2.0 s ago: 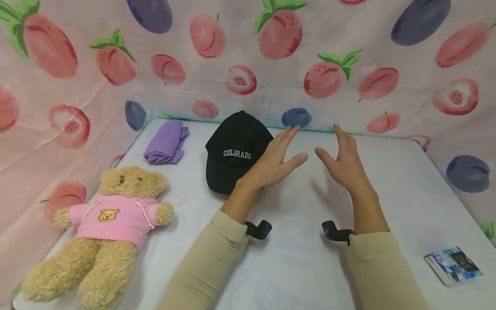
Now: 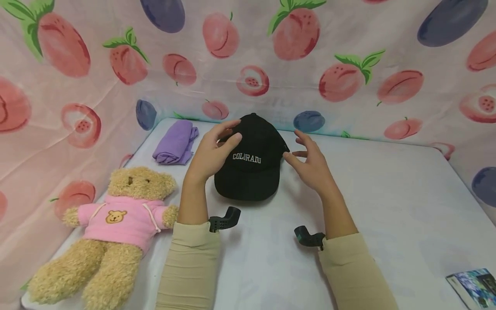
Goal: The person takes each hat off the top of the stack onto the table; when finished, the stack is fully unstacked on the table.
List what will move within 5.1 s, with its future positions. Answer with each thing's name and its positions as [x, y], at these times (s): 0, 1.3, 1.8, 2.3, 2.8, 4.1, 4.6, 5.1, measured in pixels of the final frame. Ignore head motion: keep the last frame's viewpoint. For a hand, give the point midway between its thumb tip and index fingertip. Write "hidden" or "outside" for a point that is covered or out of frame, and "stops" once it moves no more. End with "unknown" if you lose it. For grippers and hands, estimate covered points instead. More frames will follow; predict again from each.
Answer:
black COLORADO baseball cap: [249, 156] [250, 156] [250, 153] [251, 151] [254, 147] [277, 138] [289, 134] [306, 135]
left hand: [241, 128] [229, 152] [228, 150] [228, 148] [229, 144] [250, 134] [261, 130] [278, 131]
right hand: [290, 141] [278, 155] [279, 154] [281, 152] [285, 148] [309, 138] [320, 136] [339, 137]

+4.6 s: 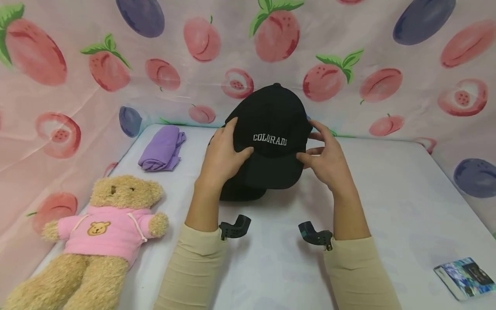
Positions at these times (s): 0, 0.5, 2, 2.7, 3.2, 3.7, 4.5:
black COLORADO baseball cap: [271, 135] [289, 135] [322, 140] [333, 146] [341, 150] [352, 156] [365, 162]
left hand: [245, 132] [263, 133] [296, 138] [308, 144] [314, 149] [324, 154] [338, 163]
right hand: [304, 136] [323, 136] [355, 139] [368, 146] [376, 150] [387, 156] [399, 162]

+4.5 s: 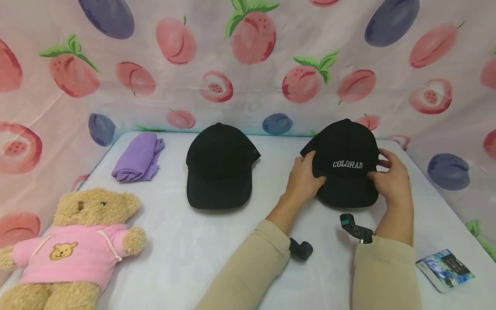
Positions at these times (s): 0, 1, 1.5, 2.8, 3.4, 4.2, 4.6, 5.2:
black COLORADO baseball cap: [346, 161] [353, 166] [352, 166] [354, 165] [355, 163] [356, 161] stops
left hand: [320, 163] [330, 172] [330, 173] [331, 174] [330, 172] [316, 170] [309, 168] [294, 164]
right hand: [377, 160] [381, 165] [366, 169] [371, 169] [366, 168] [370, 169] [373, 170] [369, 166]

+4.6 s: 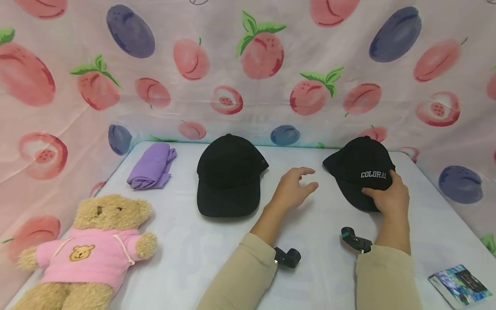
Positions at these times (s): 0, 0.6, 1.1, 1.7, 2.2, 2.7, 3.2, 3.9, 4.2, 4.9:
black COLORADO baseball cap: [366, 171] [364, 169] [364, 169] [367, 169] [371, 168] [373, 167] [375, 166] [384, 166] [387, 166] [389, 165]
left hand: [316, 177] [301, 174] [274, 159] [224, 148] [215, 153] [211, 163] [212, 168] unknown
right hand: [381, 180] [377, 177] [364, 181] [366, 180] [372, 179] [374, 178] [376, 176] [384, 180] [387, 180] [388, 179]

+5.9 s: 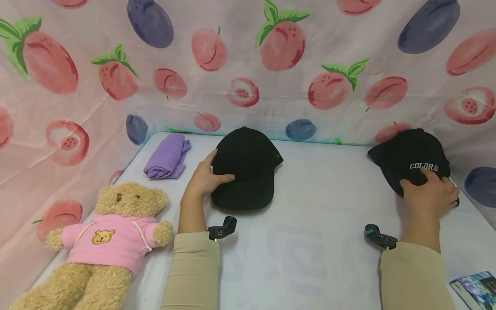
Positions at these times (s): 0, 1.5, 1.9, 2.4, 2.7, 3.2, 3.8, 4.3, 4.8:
right hand: [416, 174] [382, 142] [372, 138] [359, 137] [351, 138] [325, 141] [304, 147] [285, 153] [274, 162]

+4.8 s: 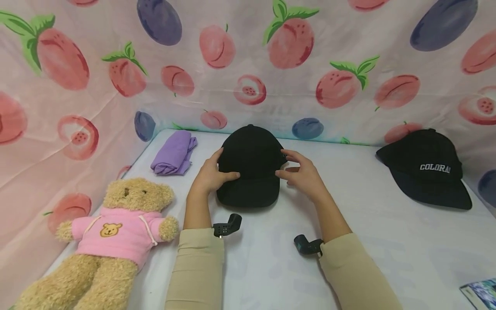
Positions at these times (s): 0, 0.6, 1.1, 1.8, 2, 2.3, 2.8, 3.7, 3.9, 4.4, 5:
plain black baseball cap: [250, 165] [250, 166] [250, 165] [250, 161] [251, 160] [251, 158] [254, 155] [263, 150] [266, 149] [275, 146] [288, 143]
right hand: [280, 160] [274, 167] [274, 166] [275, 162] [276, 160] [277, 158] [281, 154] [291, 150] [294, 150] [303, 147] [319, 144]

